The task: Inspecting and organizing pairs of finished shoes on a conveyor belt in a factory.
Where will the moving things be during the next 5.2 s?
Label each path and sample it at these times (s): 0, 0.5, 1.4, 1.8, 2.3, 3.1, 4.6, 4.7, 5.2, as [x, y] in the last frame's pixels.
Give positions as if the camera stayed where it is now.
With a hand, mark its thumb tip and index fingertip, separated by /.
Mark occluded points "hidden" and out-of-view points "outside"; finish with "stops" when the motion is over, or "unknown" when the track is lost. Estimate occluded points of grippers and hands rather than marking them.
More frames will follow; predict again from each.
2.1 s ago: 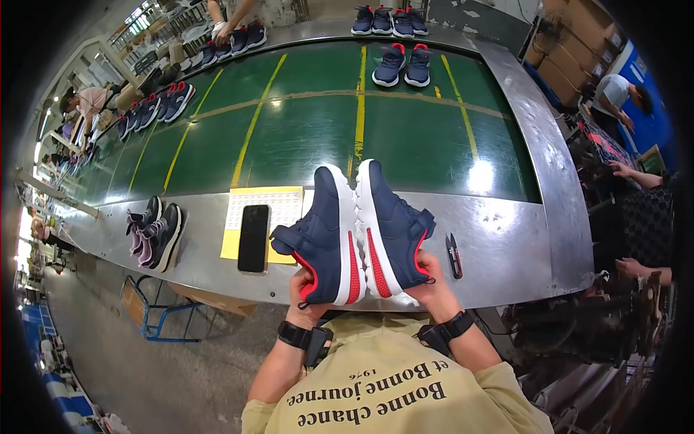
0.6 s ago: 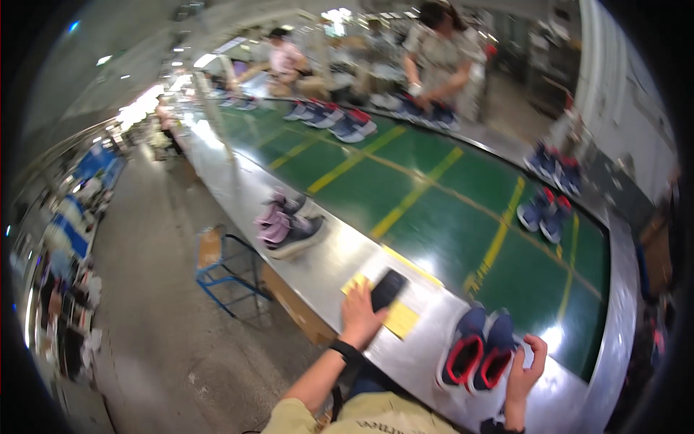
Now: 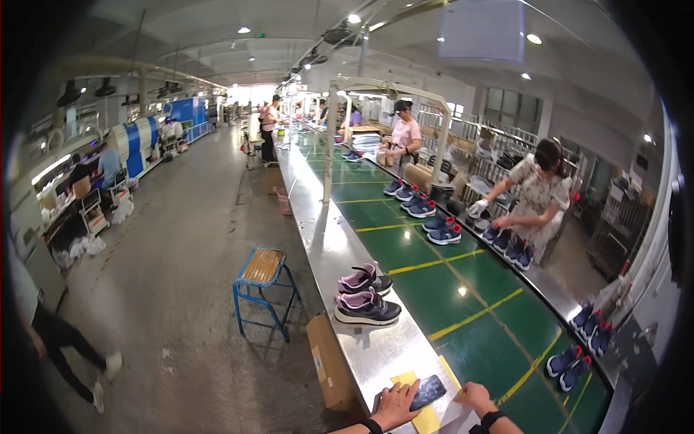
black smartphone: [424, 393] [400, 368] [390, 372] stops
yellow and white sticker sheet: [432, 397] [517, 351] [500, 422] [492, 416] [495, 424] outside outside outside outside
left hand: [419, 410]/[416, 381] [401, 384]/[392, 361] [481, 386]/[485, 361] [465, 377]/[466, 356] [462, 385]/[469, 374] outside/[512, 418] outside outside outside
right hand: [456, 399]/[464, 393] [540, 365]/[542, 362] [528, 419]/[538, 406] [524, 422]/[532, 405] [513, 433]/[527, 420] outside/[542, 416] outside outside outside

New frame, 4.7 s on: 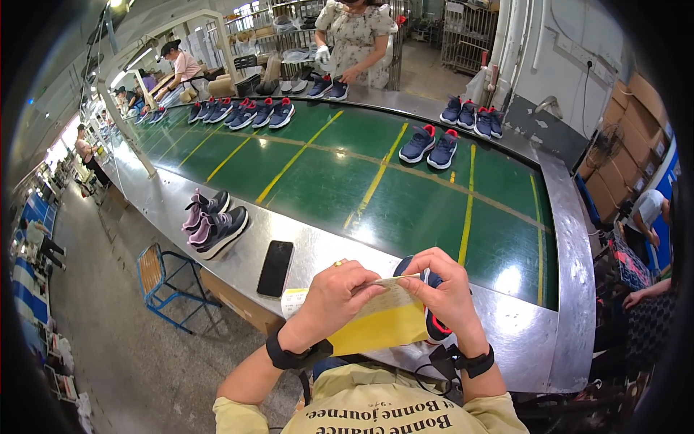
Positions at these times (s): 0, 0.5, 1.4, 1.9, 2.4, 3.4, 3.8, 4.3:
yellow and white sticker sheet: [374, 315] [375, 327] [366, 329] [363, 329] [371, 327] [377, 323] [367, 322] [349, 302]
left hand: [379, 291]/[374, 281] [383, 294]/[377, 285] [359, 289]/[354, 282] [337, 288]/[334, 287] [335, 279]/[336, 281] [353, 285]/[348, 283] [322, 279]/[317, 280] [281, 270]/[275, 268]
right hand: [403, 283]/[410, 273] [397, 281]/[397, 278] [416, 269]/[417, 272] [420, 259]/[425, 268] [438, 257]/[441, 270] [397, 279]/[399, 270] [411, 279]/[414, 276] [409, 260]/[409, 261]

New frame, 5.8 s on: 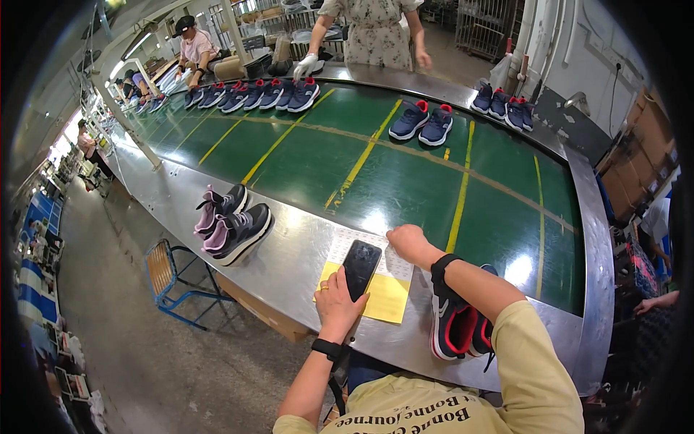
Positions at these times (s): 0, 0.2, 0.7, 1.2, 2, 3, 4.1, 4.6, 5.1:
navy sneaker with red lining: [451, 323] [451, 323] [451, 323] [451, 323] [451, 323] [450, 297] [466, 302] [515, 236] [514, 168]
navy sneaker with red lining: [483, 325] [483, 325] [483, 325] [483, 325] [483, 325] [483, 325] [483, 325] [534, 211] [529, 160]
left hand: [365, 296]/[340, 267] [366, 295]/[341, 267] [360, 288]/[336, 263] [368, 291]/[347, 268] [391, 290]/[374, 268] [445, 322]/[435, 317] [452, 316]/[439, 303] [428, 338]/[425, 334] [429, 340]/[425, 335]
right hand: [397, 242]/[396, 242] [396, 240]/[395, 239] [408, 228]/[401, 226] [394, 237]/[396, 236] [508, 284]/[510, 284] [456, 324]/[459, 323] [480, 356]/[485, 328] [528, 223]/[523, 223] [531, 144]/[525, 146]

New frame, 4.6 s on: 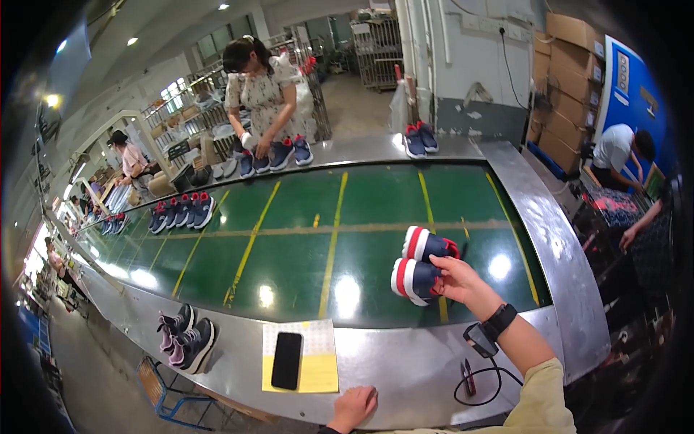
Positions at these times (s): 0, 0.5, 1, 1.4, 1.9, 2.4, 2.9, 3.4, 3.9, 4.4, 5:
navy sneaker with red lining: [419, 280] [417, 198] [386, 207] stops
navy sneaker with red lining: [432, 246] [432, 183] [411, 202] stops
black and pink sneaker: [193, 346] [193, 346] [193, 346] [193, 346] [193, 346] [193, 346] [203, 337] [278, 343] [392, 352] [373, 368] [383, 361]
red and black thread snips: [467, 376] [467, 376] [467, 376] [467, 376] [476, 375] [429, 369] [429, 366] [434, 370] [444, 376] stops
left hand: [377, 395]/[373, 392] [380, 395]/[376, 392] [387, 390]/[382, 384] [382, 383]/[378, 380] [383, 385]/[380, 381] [250, 357]/[242, 351] [201, 356]/[194, 352] [288, 372]/[285, 366] [394, 407]/[389, 380] [346, 387]/[352, 375] [377, 392]/[371, 367]
right hand: [436, 257]/[432, 258] [431, 165]/[425, 169] [406, 268]/[399, 263] [463, 346]/[466, 331] [471, 368]/[480, 359] [429, 362]/[440, 359] [429, 358]/[441, 358] [387, 365]/[383, 343] [421, 358]/[393, 356] [406, 366]/[382, 365] [414, 354]/[388, 356]

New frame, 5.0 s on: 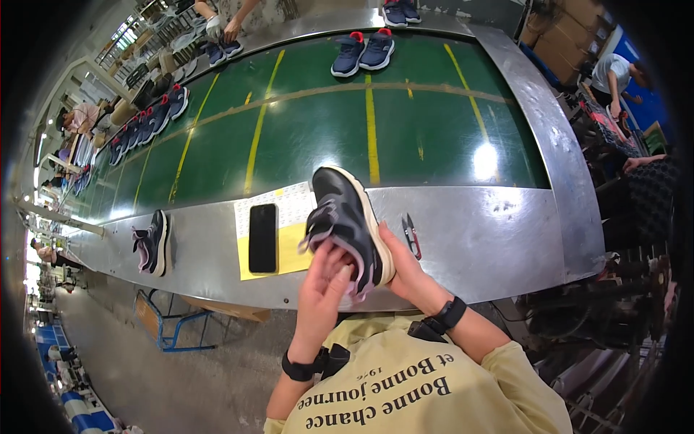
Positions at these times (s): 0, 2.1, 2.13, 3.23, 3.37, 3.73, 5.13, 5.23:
black and pink sneaker: [347, 231] [397, 206] [399, 206] [380, 214] [379, 215] [367, 235] [386, 226] [388, 228]
left hand: [338, 267]/[330, 236] [419, 290]/[428, 276] [421, 292]/[429, 280] [360, 255]/[358, 256] [358, 250]/[352, 250] [357, 232]/[332, 194] [361, 257]/[352, 230] [366, 257]/[358, 233]
right hand: [383, 221]/[354, 226] [410, 219]/[378, 218] [411, 217]/[378, 217] [406, 217]/[371, 223] [407, 218]/[375, 223] [396, 230]/[368, 238] [421, 221]/[396, 223] [423, 222]/[399, 223]

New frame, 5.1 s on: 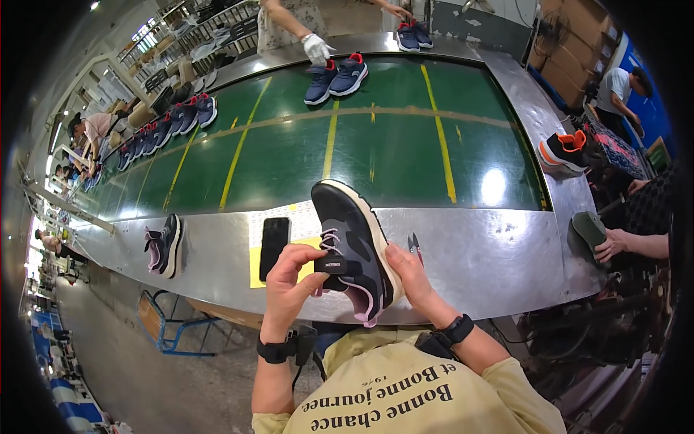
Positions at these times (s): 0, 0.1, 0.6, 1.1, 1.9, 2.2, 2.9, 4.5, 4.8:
black and pink sneaker: [354, 250] [355, 252] [363, 257] [398, 234] [266, 237] [199, 245] [194, 250] hidden hidden
left hand: [323, 277]/[318, 252] [327, 277]/[322, 255] [349, 285]/[348, 264] [328, 261]/[329, 246] [269, 273]/[261, 260] [206, 264]/[187, 259] [288, 275]/[276, 255] [392, 279]/[386, 250] [391, 275]/[384, 249]
right hand: [389, 247]/[368, 247] [392, 247]/[371, 247] [389, 255]/[377, 250] [422, 238]/[384, 248] [350, 260]/[341, 245] [432, 281]/[431, 255] [450, 288]/[452, 263] [458, 243]/[468, 224] [402, 275]/[403, 255]

